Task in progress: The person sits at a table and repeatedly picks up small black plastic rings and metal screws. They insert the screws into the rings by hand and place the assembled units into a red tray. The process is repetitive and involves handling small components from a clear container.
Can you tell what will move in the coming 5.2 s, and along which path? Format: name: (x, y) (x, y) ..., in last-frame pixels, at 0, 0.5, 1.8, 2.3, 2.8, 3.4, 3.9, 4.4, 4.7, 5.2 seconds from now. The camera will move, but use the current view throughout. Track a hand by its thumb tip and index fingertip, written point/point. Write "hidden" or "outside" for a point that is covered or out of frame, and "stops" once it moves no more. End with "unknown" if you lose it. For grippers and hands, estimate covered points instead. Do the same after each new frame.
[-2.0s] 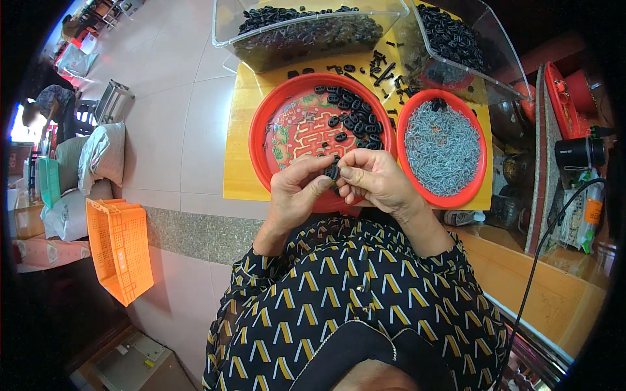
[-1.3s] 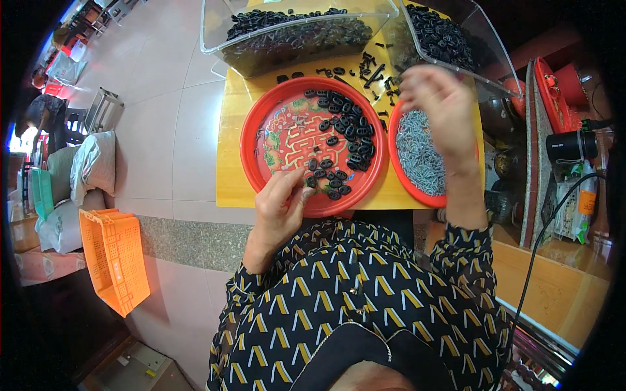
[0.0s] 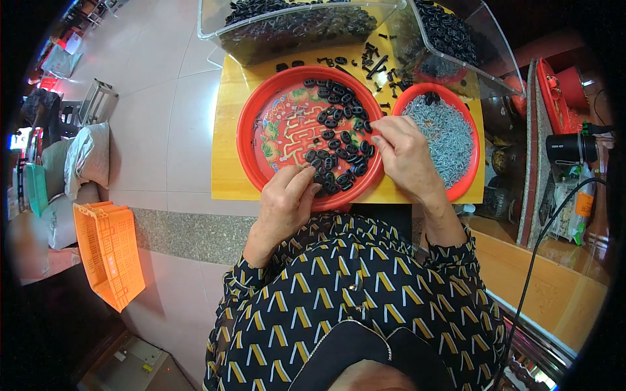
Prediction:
black oval plastic ring: hidden hidden hidden (344, 137) (337, 162) (330, 166) (329, 169) (338, 156) (347, 162) (348, 167)
small metal screw: hidden hidden hidden hidden hidden (322, 162) (325, 167) (334, 160) (342, 161) (342, 165)
left hand: (314, 187)/(313, 171) (316, 190)/(315, 174) (284, 144)/(279, 140) (276, 138)/(275, 136) (312, 156)/(314, 153) (313, 162)/(312, 151) (320, 167)/(318, 158) (330, 163)/(329, 147) (307, 136)/(306, 125) (315, 123)/(318, 112)
right hand: (380, 140)/(379, 127) (350, 113)/(341, 106) (340, 131)/(336, 121) (344, 135)/(349, 130) (339, 161)/(337, 158) (334, 169)/(331, 157) (333, 171)/(338, 164) (343, 157)/(340, 152) (351, 158)/(347, 156) (350, 163)/(346, 162)

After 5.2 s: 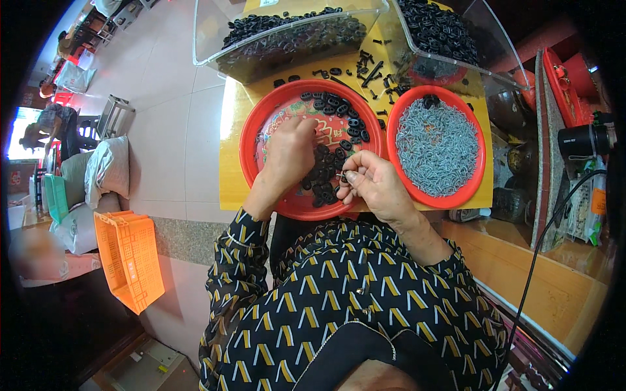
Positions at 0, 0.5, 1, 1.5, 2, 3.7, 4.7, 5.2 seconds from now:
black oval plastic ring: (345, 177) (330, 170) (325, 165) (330, 175) (329, 179) (320, 176) hidden hidden
black oval plastic ring: hidden (316, 164) (317, 177) (313, 175) (317, 180) (317, 176) hidden hidden
small metal screw: (339, 175) (326, 168) (322, 163) (328, 177) hidden hidden hidden hidden
left hand: (314, 135)/(316, 124) (313, 165)/(312, 155) (318, 181)/(317, 167) (311, 185)/(313, 165) (318, 191)/(318, 168) (320, 184)/(317, 164) (309, 186)/(303, 165) (294, 179)/(289, 166)
right hand: (347, 173)/(344, 172) (334, 169)/(328, 164) (335, 164)/(328, 156) (336, 178)/(338, 172) (333, 182)/(336, 176) (331, 174)/(328, 171) (412, 61)/(405, 59) (365, 127)/(363, 123)

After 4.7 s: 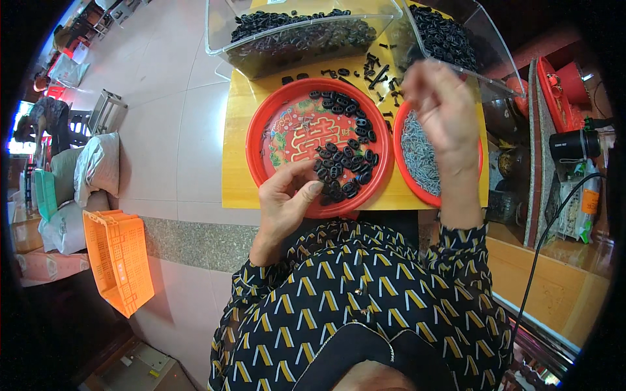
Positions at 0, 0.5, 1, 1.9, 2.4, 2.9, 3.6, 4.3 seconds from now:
left hand: (318, 184)/(312, 163) (301, 177)/(297, 164) (306, 178)/(303, 164) (335, 145)/(335, 140) (344, 173)/(349, 171) (325, 162)/(325, 155) (328, 168)/(324, 156) (335, 167)/(335, 160)
right hand: (427, 67)/(420, 65) (372, 127)/(371, 124) (366, 146)/(362, 141) (364, 141)/(365, 135) (352, 164)/(347, 162) (350, 169)/(345, 161) (340, 174)/(343, 169) (344, 168)/(346, 166)

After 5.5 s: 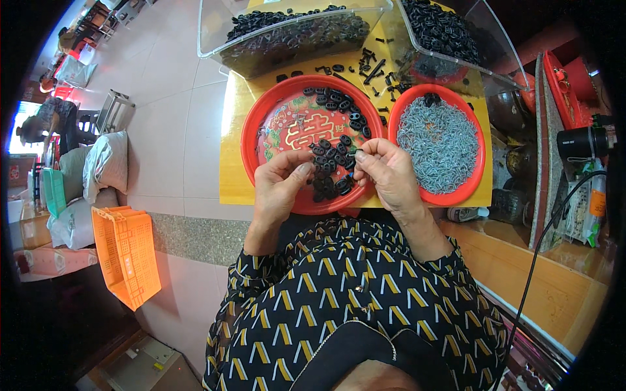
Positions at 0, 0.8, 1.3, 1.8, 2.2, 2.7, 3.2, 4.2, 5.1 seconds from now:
black oval plastic ring: (353, 152) (363, 151) (362, 152) (339, 162) (331, 166) (325, 167) (323, 170) (322, 174) (325, 175)
black oval plastic ring: hidden hidden hidden (324, 165) (319, 162) (309, 165) (314, 169) (319, 174) (323, 175)
small metal screw: (352, 155) (359, 154) (357, 154) (334, 164) (328, 164) (325, 170) hidden hidden hidden
left hand: (309, 166)/(309, 157) (311, 153)/(313, 142) (315, 154)/(320, 145) (326, 169)/(325, 157) (318, 165)/(319, 157) (307, 170)/(309, 153) (310, 174)/(313, 156) (316, 177)/(321, 160) (325, 178)/(329, 164)
right hand: (360, 155)/(358, 154) (369, 151)/(368, 151) (367, 154)/(365, 153) (343, 162)/(341, 157) (340, 164)/(338, 159) (334, 167)/(333, 163) (330, 170)/(331, 169) (329, 174)/(328, 172) (331, 176)/(331, 176)

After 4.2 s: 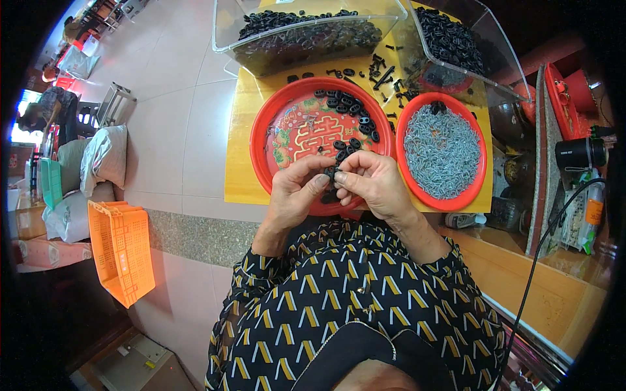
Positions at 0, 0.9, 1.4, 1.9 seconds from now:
right hand: (340, 175)/(339, 173) (341, 177)/(341, 177) (349, 166)/(343, 169) (338, 176)/(337, 179)

